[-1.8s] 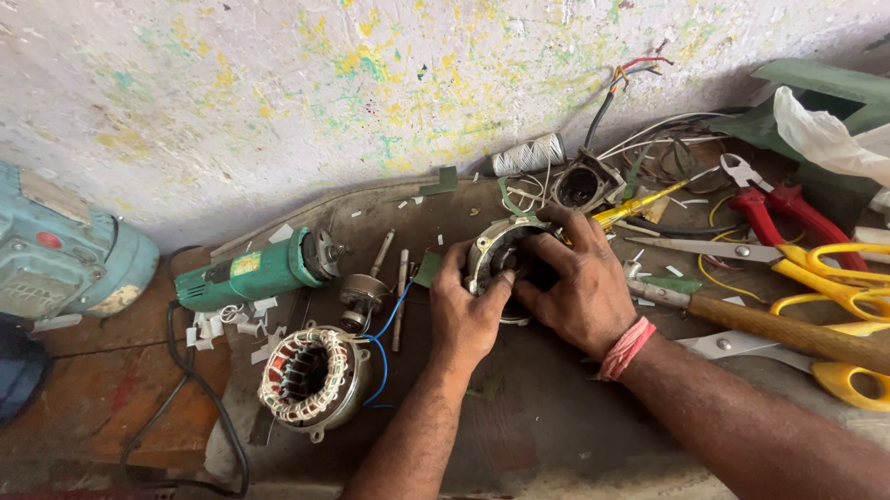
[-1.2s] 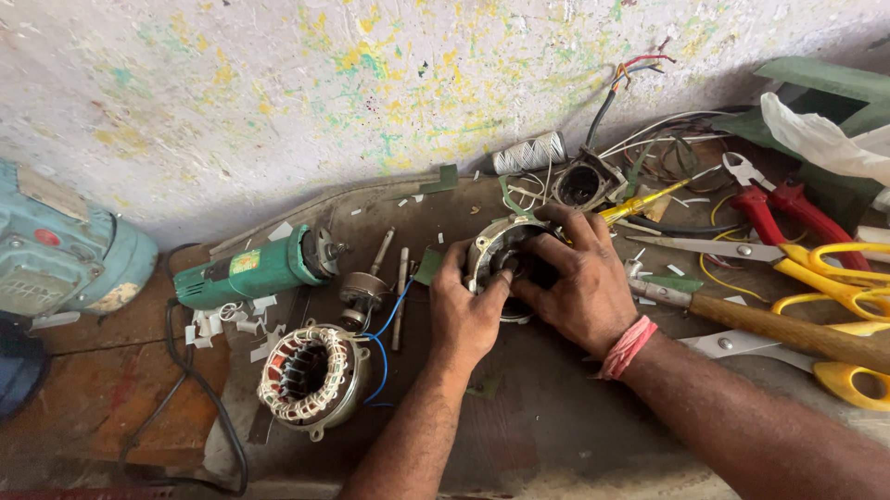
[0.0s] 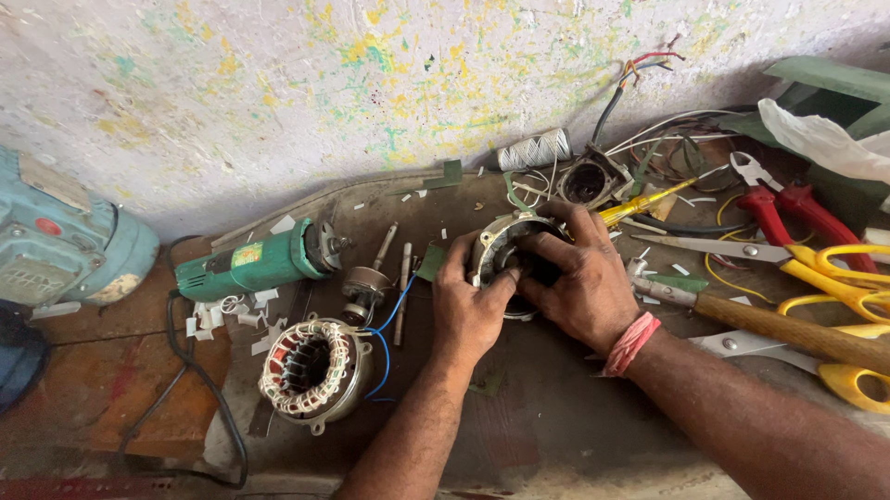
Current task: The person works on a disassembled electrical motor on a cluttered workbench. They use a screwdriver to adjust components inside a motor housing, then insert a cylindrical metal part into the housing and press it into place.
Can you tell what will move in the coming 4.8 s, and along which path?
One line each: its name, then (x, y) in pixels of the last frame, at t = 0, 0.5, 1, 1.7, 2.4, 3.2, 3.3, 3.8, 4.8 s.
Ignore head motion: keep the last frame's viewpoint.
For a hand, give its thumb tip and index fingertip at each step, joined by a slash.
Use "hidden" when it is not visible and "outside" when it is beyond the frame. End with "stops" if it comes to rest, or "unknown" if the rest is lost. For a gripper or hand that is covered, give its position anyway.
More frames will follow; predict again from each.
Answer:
left hand: (514, 273)/(496, 238) (512, 275)/(496, 243) (508, 275)/(494, 240) (512, 272)/(496, 241) (511, 272)/(493, 241) (511, 270)/(492, 244) (512, 270)/(494, 243) (512, 268)/(493, 256) (513, 265)/(495, 258)

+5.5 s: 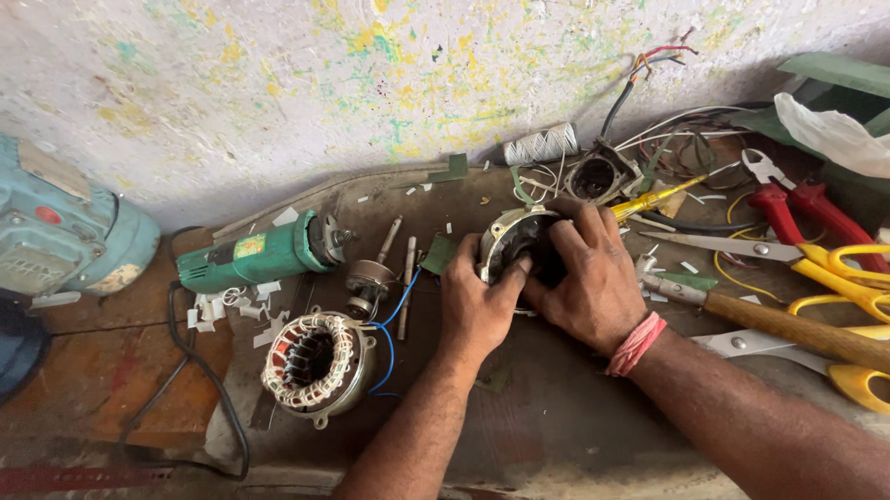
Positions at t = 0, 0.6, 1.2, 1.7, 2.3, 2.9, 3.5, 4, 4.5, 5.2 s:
round metal motor end housing: (524, 251) (524, 251) (524, 252) (524, 252) (527, 255) (529, 254) (518, 251) (531, 254) (539, 258) (538, 263)
left hand: (525, 260)/(506, 248) (518, 264)/(503, 254) (521, 262)/(506, 250) (519, 262)/(504, 250) (520, 260)/(504, 254) (524, 250)/(500, 253) (501, 251)/(489, 231) (519, 260)/(504, 248) (536, 266)/(509, 262) (537, 268)/(516, 250)
right hand: (527, 273)/(542, 229) (528, 273)/(537, 233) (530, 271)/(534, 232) (527, 273)/(534, 233) (528, 275)/(535, 235) (529, 275)/(530, 231) (583, 240)/(601, 178) (543, 254)/(541, 229) stops

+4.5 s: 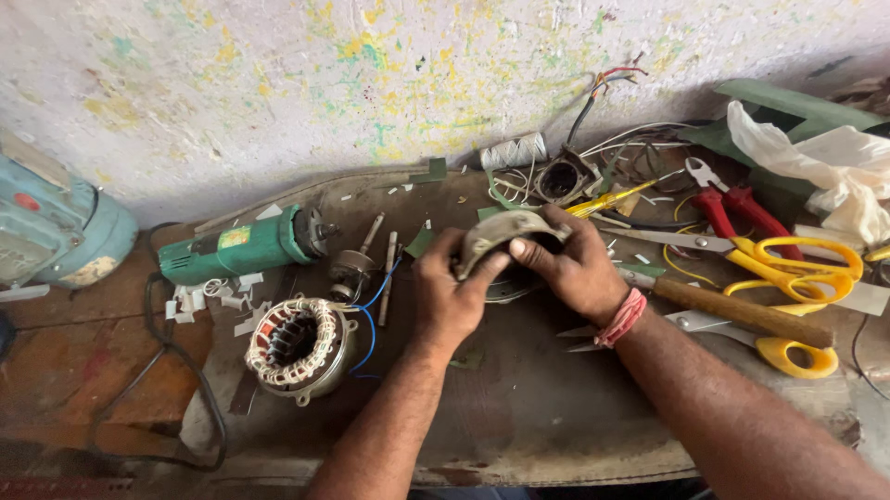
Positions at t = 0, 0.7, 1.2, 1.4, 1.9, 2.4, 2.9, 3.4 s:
wooden-handled hammer: (712, 303) (712, 303) (699, 305) (646, 271) (562, 284) (565, 282) (570, 281) (557, 284)
left hand: (504, 255)/(479, 253) (504, 257)/(486, 242) (499, 249)/(487, 240) (495, 248)/(486, 240) (493, 246)/(486, 238) (495, 247)/(485, 237) (489, 249)/(486, 232) (490, 250)/(484, 240)
right hand: (512, 248)/(510, 226) (507, 246)/(511, 228) (653, 307)/(667, 287) (622, 284)/(634, 278) (554, 284)/(533, 237) (557, 286)/(539, 242) (558, 285)/(545, 247) (541, 300)/(522, 239)

